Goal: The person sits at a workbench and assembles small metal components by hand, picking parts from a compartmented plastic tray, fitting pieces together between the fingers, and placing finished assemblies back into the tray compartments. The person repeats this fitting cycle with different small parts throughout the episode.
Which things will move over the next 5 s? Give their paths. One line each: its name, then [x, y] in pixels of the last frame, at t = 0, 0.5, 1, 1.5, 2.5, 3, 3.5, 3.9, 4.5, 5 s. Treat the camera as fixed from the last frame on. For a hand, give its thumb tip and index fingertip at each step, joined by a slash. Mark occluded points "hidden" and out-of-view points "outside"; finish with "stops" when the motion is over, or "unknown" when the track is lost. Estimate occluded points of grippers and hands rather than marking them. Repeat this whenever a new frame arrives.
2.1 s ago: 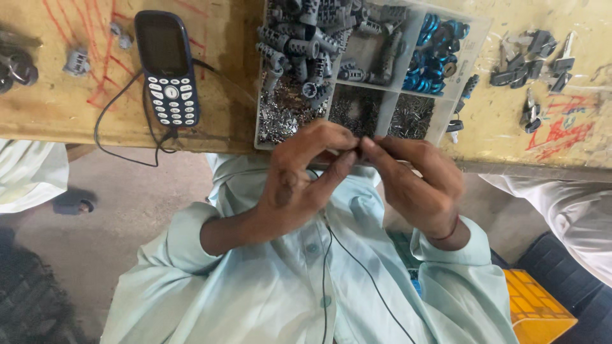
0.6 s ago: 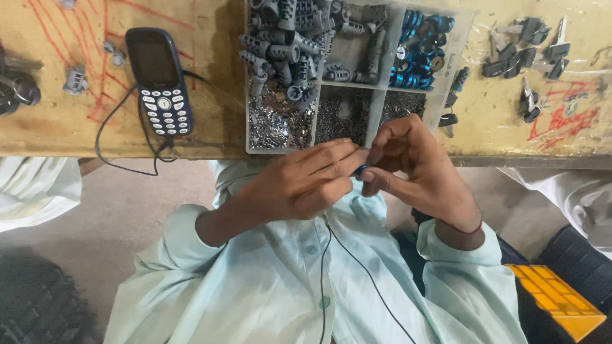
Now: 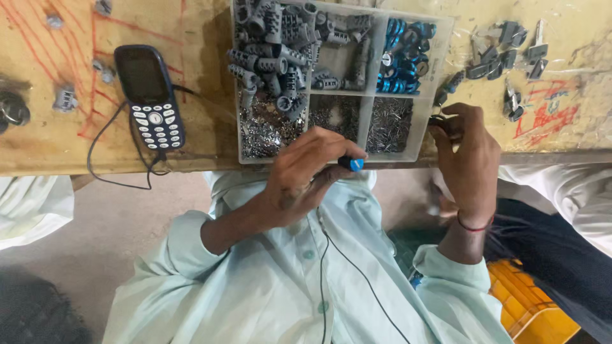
grey lock cylinder: [345, 162] [341, 170] [394, 209] hidden hidden hidden hidden hidden hidden hidden
blue lock cap: [357, 164] [350, 168] [393, 193] hidden hidden hidden hidden hidden hidden hidden
black keys on a ring with a lock cylinder: [439, 117] [391, 149] [382, 187] hidden hidden hidden hidden hidden hidden hidden
left hand: [353, 171]/[357, 152] [346, 172]/[351, 150] [342, 194]/[336, 191] [285, 146]/[279, 145] [313, 152]/[311, 141] [343, 146]/[343, 132] [333, 152]/[337, 140] [334, 153]/[335, 144] [328, 153]/[327, 146] [346, 159]/[346, 148]
right hand: [440, 129]/[460, 108] [379, 166]/[408, 153] [375, 244]/[359, 188] [335, 145]/[341, 130] [341, 143]/[342, 129] [361, 142]/[358, 141] [365, 134]/[359, 127] [350, 149]/[358, 133] [396, 130]/[402, 124] [378, 151]/[383, 146]

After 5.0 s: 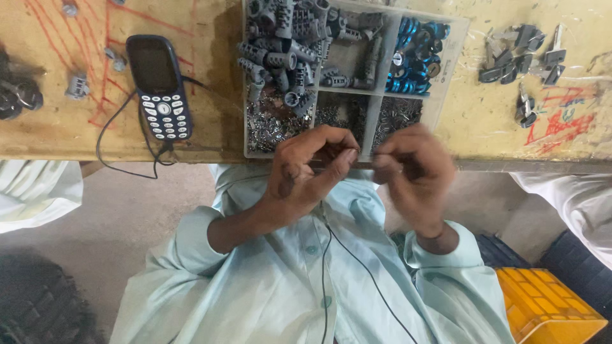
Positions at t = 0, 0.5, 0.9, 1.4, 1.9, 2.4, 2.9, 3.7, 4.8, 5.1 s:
grey lock cylinder: hidden hidden hidden hidden [383, 146] [371, 150] [361, 157] [352, 161] [353, 166] [354, 168]
left hand: [351, 157]/[352, 147] [354, 165]/[359, 158] [352, 167]/[356, 158] [345, 161]/[347, 158] [356, 152]/[356, 148] [349, 159]/[341, 157] [348, 164]/[338, 158] [353, 168]/[355, 152] [353, 177]/[348, 172] [363, 178]/[369, 152]
right hand: [384, 152]/[389, 146] [376, 160]/[371, 163] [370, 159]/[383, 160] [378, 88]/[383, 79] [385, 144]/[374, 131] [384, 143]/[370, 135] [383, 151]/[368, 143] [433, 60]/[442, 52] [376, 163]/[380, 149] [360, 167]/[367, 142]

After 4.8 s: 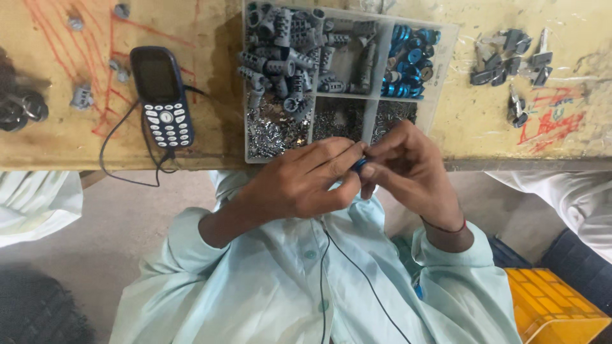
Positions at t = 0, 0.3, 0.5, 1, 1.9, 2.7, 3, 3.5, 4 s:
black-headed keys on a ring: [484, 74] [484, 74] [490, 72] [434, 167] [462, 105] stops
grey lock cylinder: [352, 169] [353, 171] [338, 158] [349, 167] [452, 92] stops
blue lock cap: [361, 165] [356, 160] [351, 155] [358, 166] [448, 86] stops
left hand: [352, 180]/[347, 174] [362, 180]/[367, 155] [347, 160]/[350, 143] [347, 165]/[364, 150] [292, 151]/[283, 151] [277, 167]/[286, 142] [291, 162]/[284, 154] [323, 147]/[321, 136] [324, 151]/[326, 141]
right hand: [374, 166]/[378, 152] [359, 170]/[365, 146] [472, 84]/[493, 70] [411, 158]/[414, 148] [465, 108]/[475, 86] [353, 134]/[356, 126] [360, 136]/[363, 128] [346, 139]/[350, 124] [361, 137]/[360, 127]

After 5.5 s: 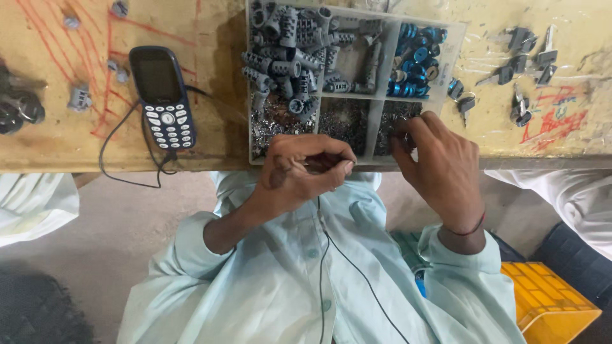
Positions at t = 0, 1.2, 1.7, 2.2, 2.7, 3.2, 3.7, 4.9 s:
left hand: [347, 164]/[350, 159] [351, 183]/[352, 174] [346, 170]/[349, 169] [354, 169]/[357, 163] [354, 171]/[346, 169] [363, 185]/[362, 156] [354, 167]/[353, 162] [353, 174]/[354, 169]
right hand: [394, 141]/[398, 133] [362, 181]/[373, 175] [372, 60]/[371, 44] [365, 57]/[373, 39] [372, 159]/[366, 146] [367, 162]/[370, 141] [406, 64]/[414, 59] [387, 164]/[383, 150]

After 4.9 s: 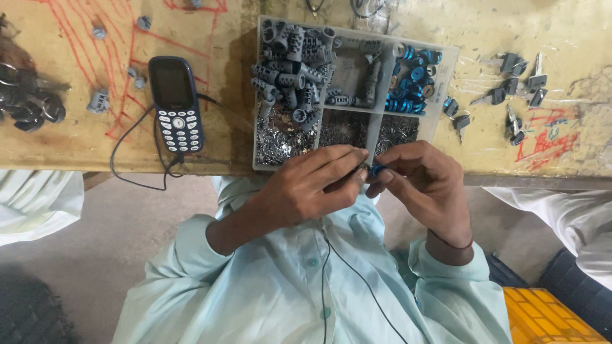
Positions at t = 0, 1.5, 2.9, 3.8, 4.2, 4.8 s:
black-headed keys on a ring: [461, 122] [384, 166] hidden hidden hidden hidden
grey lock cylinder: [451, 109] [357, 151] hidden hidden hidden hidden
blue lock cap: [448, 103] [360, 145] hidden hidden hidden hidden
grey lock cylinder: [364, 170] [351, 175] hidden hidden hidden hidden
blue lock cap: [377, 172] [361, 176] hidden hidden hidden hidden
left hand: [352, 184]/[353, 179] [340, 179]/[355, 159] [287, 163]/[288, 147] [294, 153]/[298, 140] [336, 162]/[343, 150] [349, 178]/[359, 161]
right hand: [385, 176]/[382, 162] [369, 181]/[405, 160] [344, 155]/[349, 144] [365, 142]/[368, 138] [370, 152]/[366, 153] [366, 174]/[361, 169]

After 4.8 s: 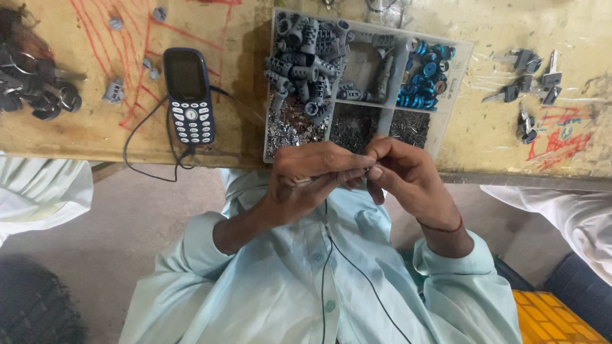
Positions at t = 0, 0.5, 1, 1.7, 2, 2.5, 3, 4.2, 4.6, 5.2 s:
grey lock cylinder: hidden hidden hidden hidden hidden hidden [377, 155] [369, 173] [371, 170] [365, 178]
left hand: [358, 173]/[369, 156] [348, 173]/[352, 166] [355, 170]/[356, 161] [361, 185]/[369, 179] [362, 186]/[365, 172] [349, 180]/[353, 176] [355, 172]/[360, 166] [359, 178]/[353, 176] [357, 171]/[352, 167] [355, 179]/[348, 177]
right hand: [374, 170]/[370, 165] [392, 158]/[393, 147] [388, 168]/[393, 162] [376, 197]/[379, 191] [364, 183]/[384, 173] [383, 131]/[381, 120] [378, 164]/[383, 138] [375, 172]/[372, 163] [372, 175]/[379, 156] [374, 177]/[381, 167]

